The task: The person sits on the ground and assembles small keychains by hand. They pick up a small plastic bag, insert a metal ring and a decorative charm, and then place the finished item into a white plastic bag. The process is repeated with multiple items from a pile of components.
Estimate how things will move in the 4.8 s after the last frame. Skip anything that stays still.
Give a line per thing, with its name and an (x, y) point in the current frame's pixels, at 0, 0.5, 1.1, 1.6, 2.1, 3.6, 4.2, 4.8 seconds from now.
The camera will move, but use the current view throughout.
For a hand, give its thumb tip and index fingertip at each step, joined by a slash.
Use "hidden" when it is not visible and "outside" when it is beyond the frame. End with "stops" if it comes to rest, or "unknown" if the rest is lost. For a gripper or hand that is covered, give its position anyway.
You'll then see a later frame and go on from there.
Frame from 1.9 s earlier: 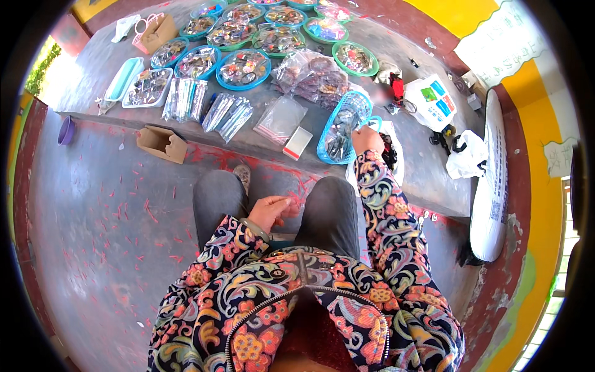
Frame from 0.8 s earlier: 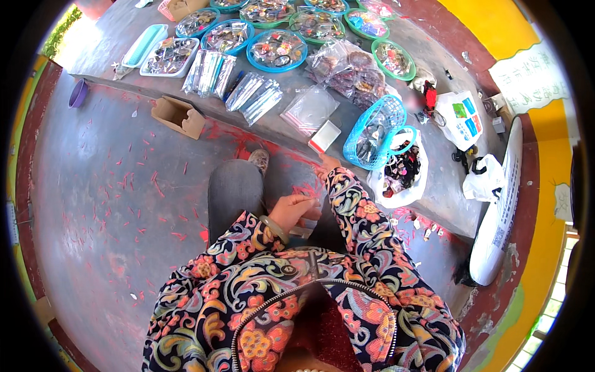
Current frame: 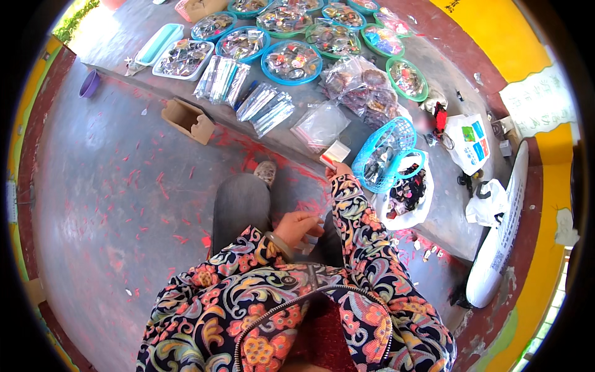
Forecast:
stack of small plastic bags with red strip: (336, 154) (316, 211) (309, 231) (312, 229) (316, 235) (309, 219) (297, 201) (329, 151)
small clear plastic bag: (311, 236) hidden hidden hidden hidden (363, 207) (316, 223) (326, 190)
left hand: (315, 219)/(319, 223) (307, 199)/(314, 195) (316, 218)/(320, 210) (317, 220)/(320, 212) (318, 238)/(328, 221) (314, 220)/(317, 207) (294, 199)/(301, 191) (307, 207)/(309, 203)
right hand: (330, 161)/(328, 166) (327, 218)/(324, 214) (333, 214)/(332, 212) (332, 216)/(336, 215) (336, 214)/(336, 216) (371, 204)/(366, 204) (316, 211)/(312, 212) (339, 158)/(334, 166)

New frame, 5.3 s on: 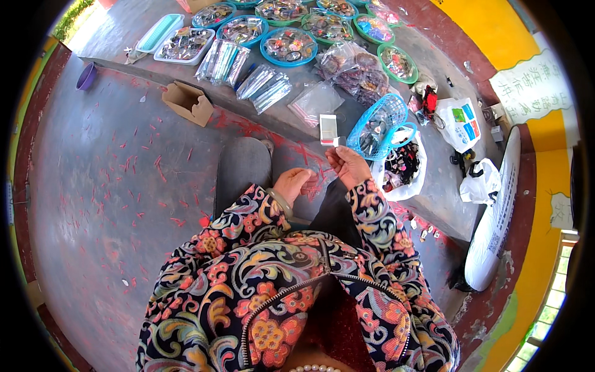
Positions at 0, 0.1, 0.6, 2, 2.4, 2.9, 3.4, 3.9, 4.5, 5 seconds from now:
small clear plastic bag: (327, 164) (324, 166) (321, 174) (322, 190) (322, 188) (325, 185) (318, 185) (323, 179) (326, 184) (322, 179)
left hand: (309, 169)/(315, 173) (311, 166)/(319, 172) (311, 168)/(317, 169) (316, 183)/(323, 182) (318, 177)/(323, 177) (320, 181)/(325, 179) (317, 183)/(321, 182) (312, 174)/(313, 172) (321, 186)/(316, 187) (316, 178)/(308, 178)
right hand: (340, 149)/(335, 147) (338, 161)/(334, 155) (344, 183)/(341, 173) (328, 192)/(330, 192) (327, 192)/(332, 193) (339, 190)/(341, 188) (328, 197)/(328, 193) (346, 174)/(345, 170) (340, 175)/(337, 177) (342, 175)/(339, 175)

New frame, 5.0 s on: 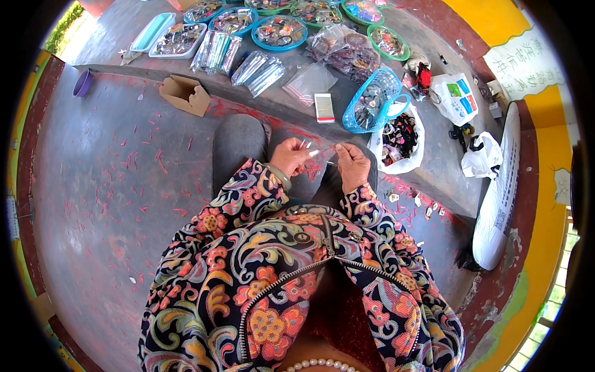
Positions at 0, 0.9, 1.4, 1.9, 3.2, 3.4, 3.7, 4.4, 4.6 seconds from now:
small clear plastic bag: (319, 153) (322, 154) (321, 156) (311, 166) (321, 161) (322, 153) (320, 154) (325, 160) (317, 155)
left hand: (313, 152)/(304, 152) (310, 148)/(297, 148) (318, 156)/(318, 160) (310, 165)/(307, 167) (317, 156)/(318, 153) (311, 151)/(314, 150) (313, 154)/(320, 152) (324, 156)/(334, 156) (310, 147)/(316, 146)
right hand: (339, 147)/(336, 147) (342, 146)/(338, 148) (339, 147)/(336, 148) (323, 170)/(317, 162) (327, 159)/(326, 159) (339, 149)/(333, 151) (332, 157)/(323, 158) (338, 156)/(322, 156) (338, 155)/(322, 153)

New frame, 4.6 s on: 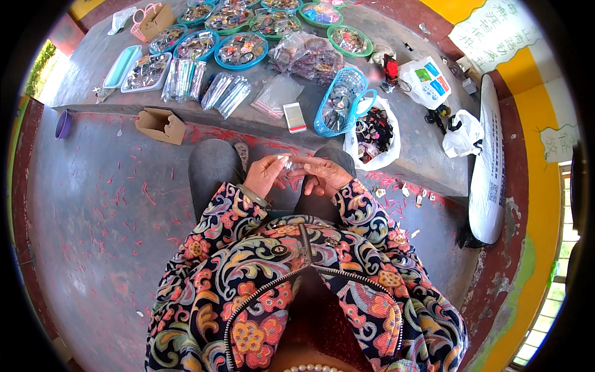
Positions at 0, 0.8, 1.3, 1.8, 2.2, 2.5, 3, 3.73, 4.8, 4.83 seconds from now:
right hand: (309, 163)/(294, 163) (305, 163)/(298, 161) (295, 180)/(292, 175) (293, 182)/(286, 176) (344, 144)/(342, 138) (374, 149)/(375, 148) (367, 145)/(368, 146) (391, 143)/(390, 140) (386, 144)/(385, 142) (386, 146)/(385, 143)

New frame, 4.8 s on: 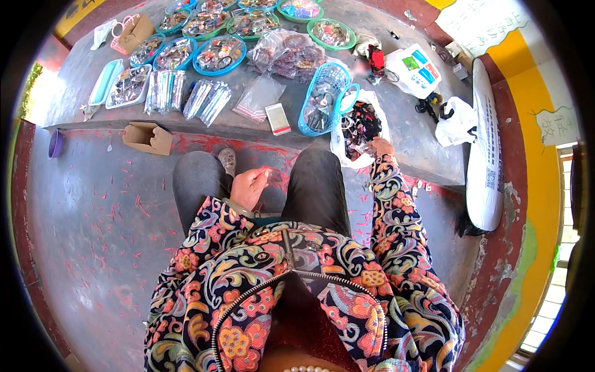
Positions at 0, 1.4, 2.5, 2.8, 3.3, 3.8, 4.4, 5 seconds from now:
black elastic cord with round charm: hidden (374, 136) (295, 163) (295, 165) (292, 164) (295, 175) (292, 178) (285, 176)
left hand: (267, 173)/(271, 171) (267, 173)/(271, 172) (266, 169)/(270, 169) (268, 170)/(270, 174) (273, 178)/(279, 175) (275, 183)/(282, 185) (270, 178)/(279, 181) (260, 169)/(267, 170)
right hand: (374, 140)/(374, 137) (375, 134)/(375, 132) (296, 159)/(294, 159) (293, 165)/(288, 152) (290, 165)/(287, 161) (289, 184)/(285, 182) (285, 187)/(281, 178) (285, 178)/(281, 168)

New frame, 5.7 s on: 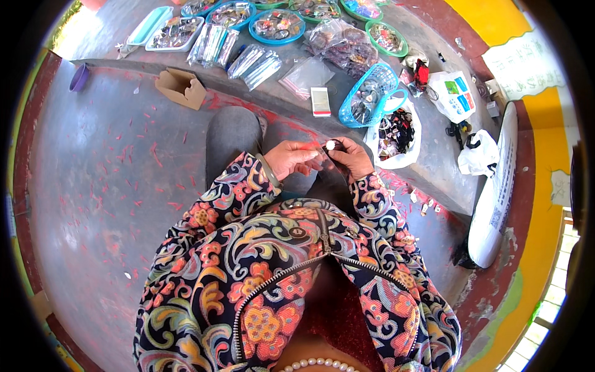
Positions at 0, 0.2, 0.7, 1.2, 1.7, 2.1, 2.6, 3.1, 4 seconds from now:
small clear plastic bag: (319, 159) (315, 161) (319, 166) (315, 179) (314, 180) (321, 172) (322, 170) (320, 164) (321, 170)
black elastic cord with round charm: (333, 147) (328, 148) (328, 152) (328, 162) (324, 161) (326, 154) (326, 156) (327, 150) (333, 160)
left hand: (313, 152)/(321, 155) (315, 156)/(320, 159) (315, 162)/(318, 162) (307, 165)/(312, 171) (307, 166)/(312, 171) (310, 158)/(315, 163) (310, 161)/(317, 163) (312, 163)/(317, 163) (314, 166)/(318, 166)
right hand: (331, 152)/(330, 144) (331, 148)/(328, 143) (343, 146)/(341, 140) (338, 147)/(338, 142) (335, 148)/(335, 144) (334, 150)/(331, 148) (336, 154)/(332, 152) (329, 158)/(330, 151) (344, 163)/(339, 150)

